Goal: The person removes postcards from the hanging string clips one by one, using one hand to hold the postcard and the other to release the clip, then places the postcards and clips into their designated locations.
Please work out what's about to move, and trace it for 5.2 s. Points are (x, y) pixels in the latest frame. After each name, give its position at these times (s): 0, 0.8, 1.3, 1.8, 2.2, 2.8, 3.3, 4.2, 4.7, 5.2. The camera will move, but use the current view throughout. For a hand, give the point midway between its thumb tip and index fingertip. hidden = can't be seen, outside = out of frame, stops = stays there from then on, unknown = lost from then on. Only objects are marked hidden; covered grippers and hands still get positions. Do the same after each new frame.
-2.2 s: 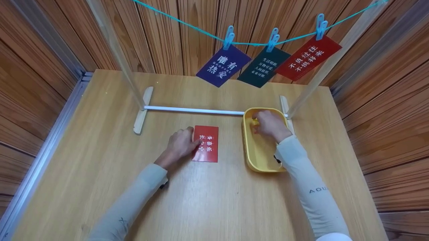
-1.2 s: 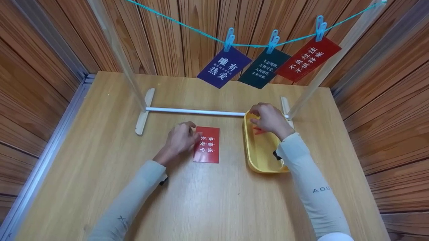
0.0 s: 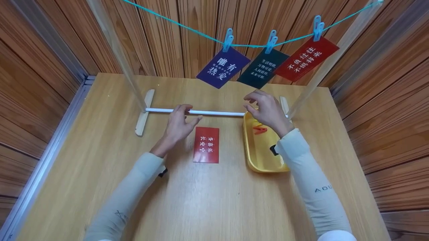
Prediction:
left hand: (200, 112) (199, 98) (198, 89) (202, 79) (206, 72) (214, 63) (219, 57) (223, 62) stops
right hand: (246, 104) (246, 91) (246, 79) (245, 64) (243, 53) (238, 38) (236, 34) (230, 35) (229, 37) (230, 33)

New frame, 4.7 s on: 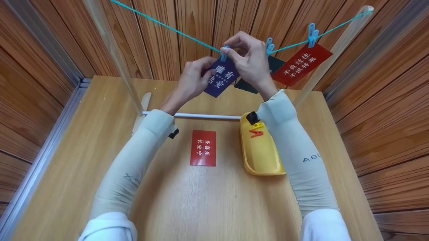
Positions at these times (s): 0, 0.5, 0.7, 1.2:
blue clothespin: (225, 52) (226, 48) (228, 44) (232, 40)
right hand: (227, 46) (229, 42) (231, 39) (236, 35)

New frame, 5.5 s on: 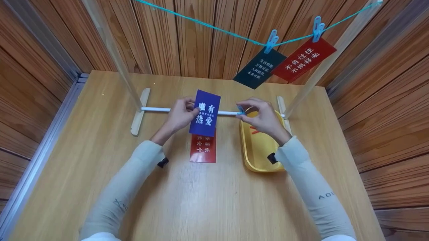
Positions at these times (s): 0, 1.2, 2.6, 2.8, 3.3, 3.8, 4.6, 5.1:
purple postcard: (205, 113) (206, 135) (204, 142) stops
blue clothespin: (241, 110) (252, 130) (253, 138) stops
left hand: (202, 107) (201, 128) (200, 134) (199, 133) (198, 136) stops
right hand: (239, 111) (251, 131) (252, 140) stops

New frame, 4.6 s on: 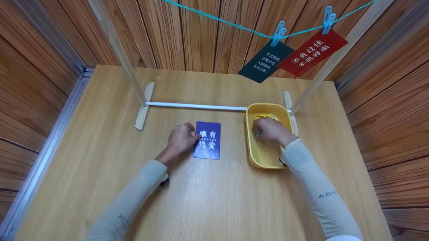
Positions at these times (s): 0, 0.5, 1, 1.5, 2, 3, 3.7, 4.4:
left hand: (200, 133) (201, 130) (201, 119) (206, 115) (211, 110) (228, 88) (234, 76) (242, 69)
right hand: (257, 135) (256, 134) (256, 129) (259, 119) (263, 108) (275, 79) (286, 58) (288, 38)

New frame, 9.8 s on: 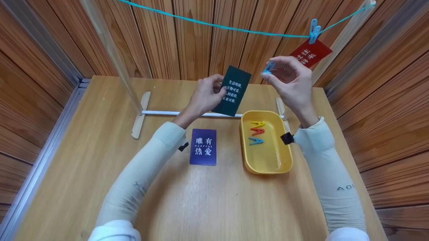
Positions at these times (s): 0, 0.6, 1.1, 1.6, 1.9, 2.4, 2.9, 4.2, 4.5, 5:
dark green postcard: (232, 90) (225, 96) (223, 103) (215, 115) (211, 124) (205, 132) (205, 136) (204, 145) stops
blue clothespin: (268, 68) (258, 88) (256, 102) (255, 115) (254, 126) (252, 137) (253, 141) (254, 149) stops
left hand: (231, 85) (223, 89) (219, 97) (211, 108) (208, 117) (203, 125) (202, 128) (199, 137) stops
right hand: (271, 67) (257, 89) (255, 102) (253, 117) (253, 127) (251, 138) (252, 143) (258, 150) (258, 152) (254, 152)

